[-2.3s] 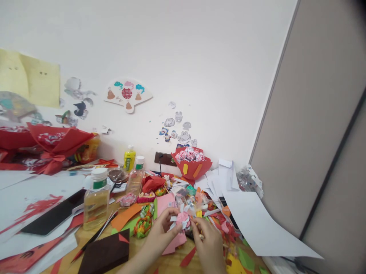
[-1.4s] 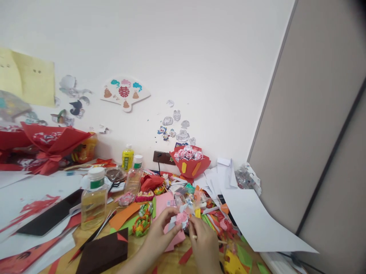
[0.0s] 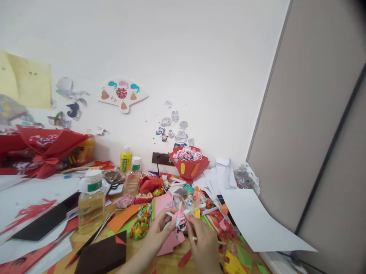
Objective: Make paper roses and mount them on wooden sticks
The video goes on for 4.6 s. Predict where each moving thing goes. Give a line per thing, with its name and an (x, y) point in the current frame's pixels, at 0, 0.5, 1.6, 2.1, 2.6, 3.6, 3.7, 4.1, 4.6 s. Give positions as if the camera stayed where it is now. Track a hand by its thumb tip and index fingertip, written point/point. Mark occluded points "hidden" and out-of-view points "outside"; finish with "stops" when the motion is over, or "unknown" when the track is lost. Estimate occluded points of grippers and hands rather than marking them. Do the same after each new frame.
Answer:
pink and white paper rose: (181, 221) (180, 221) (175, 226) (174, 223) (175, 220) (176, 219) (176, 221) (175, 224) (177, 228)
left hand: (178, 219)/(177, 215) (177, 218)/(177, 214) (177, 213)/(174, 214) (173, 211)/(171, 214) (172, 210)/(168, 216) (174, 212)/(171, 216) (174, 211)/(170, 216) (176, 214)/(172, 217) (177, 218)/(175, 219)
right hand: (191, 224)/(187, 220) (191, 224)/(186, 220) (185, 235)/(179, 235) (182, 237)/(177, 233) (182, 239)/(173, 225) (183, 239)/(173, 229) (182, 240)/(172, 231) (187, 239)/(178, 224) (188, 234)/(179, 218)

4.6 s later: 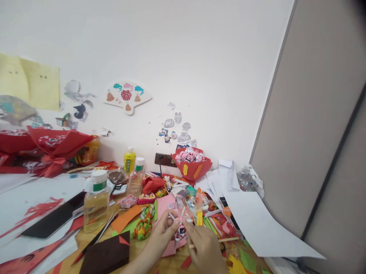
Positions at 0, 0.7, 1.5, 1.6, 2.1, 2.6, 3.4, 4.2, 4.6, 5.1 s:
pink and white paper rose: (180, 229) (178, 224) (175, 225) (175, 225) (176, 226) (174, 224) (176, 225) (174, 223) (176, 219) (171, 212)
thin wooden stick: (216, 241) (217, 241) (212, 242) (211, 242) (210, 243) (209, 243) (213, 243) (210, 241) (210, 242) (207, 243)
left hand: (181, 219)/(178, 220) (178, 214)/(175, 214) (176, 216)/(172, 215) (177, 217)/(172, 215) (182, 218)/(174, 215) (178, 214)/(172, 214) (177, 214)/(173, 214) (175, 211)/(171, 214) (173, 209)/(173, 212) (165, 208)/(163, 204)
right hand: (192, 236)/(182, 220) (194, 235)/(184, 221) (189, 240)/(179, 222) (189, 241)/(179, 222) (187, 242)/(178, 227) (187, 242)/(178, 223) (190, 238)/(183, 219) (189, 240)/(179, 224) (189, 240)/(181, 219) (177, 258)/(177, 253)

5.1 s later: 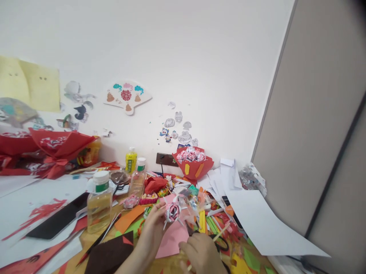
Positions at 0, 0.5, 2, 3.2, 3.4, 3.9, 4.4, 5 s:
pink and white paper rose: (174, 212) (171, 212) (179, 241) (185, 231) (180, 226) (186, 235) (182, 249) (182, 261)
thin wooden stick: (211, 244) hidden (201, 267) stops
left hand: (168, 208)/(165, 204) (166, 210)/(164, 205) (180, 222)/(181, 235) (189, 240)/(190, 219) (186, 232)/(183, 214) (180, 221)/(180, 214) (184, 226)/(186, 229) (181, 244)/(177, 243)

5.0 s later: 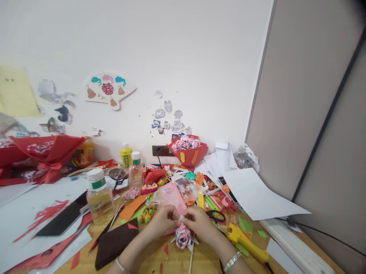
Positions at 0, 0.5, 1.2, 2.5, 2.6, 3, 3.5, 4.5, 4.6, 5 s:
pink and white paper rose: (183, 236) (184, 237) (183, 220) (184, 209) (184, 209) (183, 208) (186, 210) (186, 210) (185, 210) (187, 216)
left hand: (181, 223)/(178, 223) (178, 225)/(180, 226) (183, 215)/(183, 210) (187, 216)/(186, 199) (186, 215)/(186, 198) (184, 214)/(184, 198) (184, 219)/(185, 200) (183, 221)/(187, 202) (184, 221)/(186, 200) (186, 226)/(190, 206)
right hand: (184, 221)/(182, 223) (186, 223)/(184, 226) (188, 211)/(187, 213) (191, 202)/(186, 199) (192, 201)/(187, 196) (191, 202)/(185, 198) (191, 201)/(189, 200) (191, 200)/(190, 203) (191, 200)/(190, 204) (188, 202)/(186, 205)

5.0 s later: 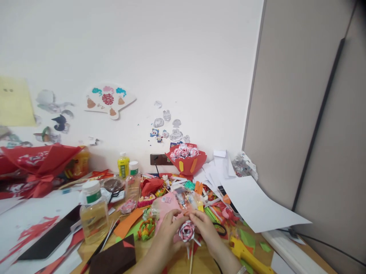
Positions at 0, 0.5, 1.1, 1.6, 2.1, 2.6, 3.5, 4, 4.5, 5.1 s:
pink and white paper rose: (187, 231) (183, 229) (183, 234) (183, 245) (182, 245) (183, 235) (184, 254) (184, 258) (185, 230) (186, 231)
left hand: (186, 242)/(190, 219) (180, 237)/(183, 212) (178, 233)/(186, 223) (187, 232)/(179, 231) (186, 232)/(178, 231) (184, 227)/(184, 230) (189, 236)/(180, 236) (182, 244)/(182, 243) (187, 238)/(186, 219) (189, 242)/(189, 219)
right hand: (188, 215)/(186, 218) (186, 219)/(183, 215) (183, 228)/(187, 224) (181, 232)/(187, 229) (180, 233)/(187, 231) (184, 226)/(185, 227) (183, 237)/(189, 236) (186, 242)/(186, 239) (189, 224)/(191, 226) (191, 222)/(190, 224)

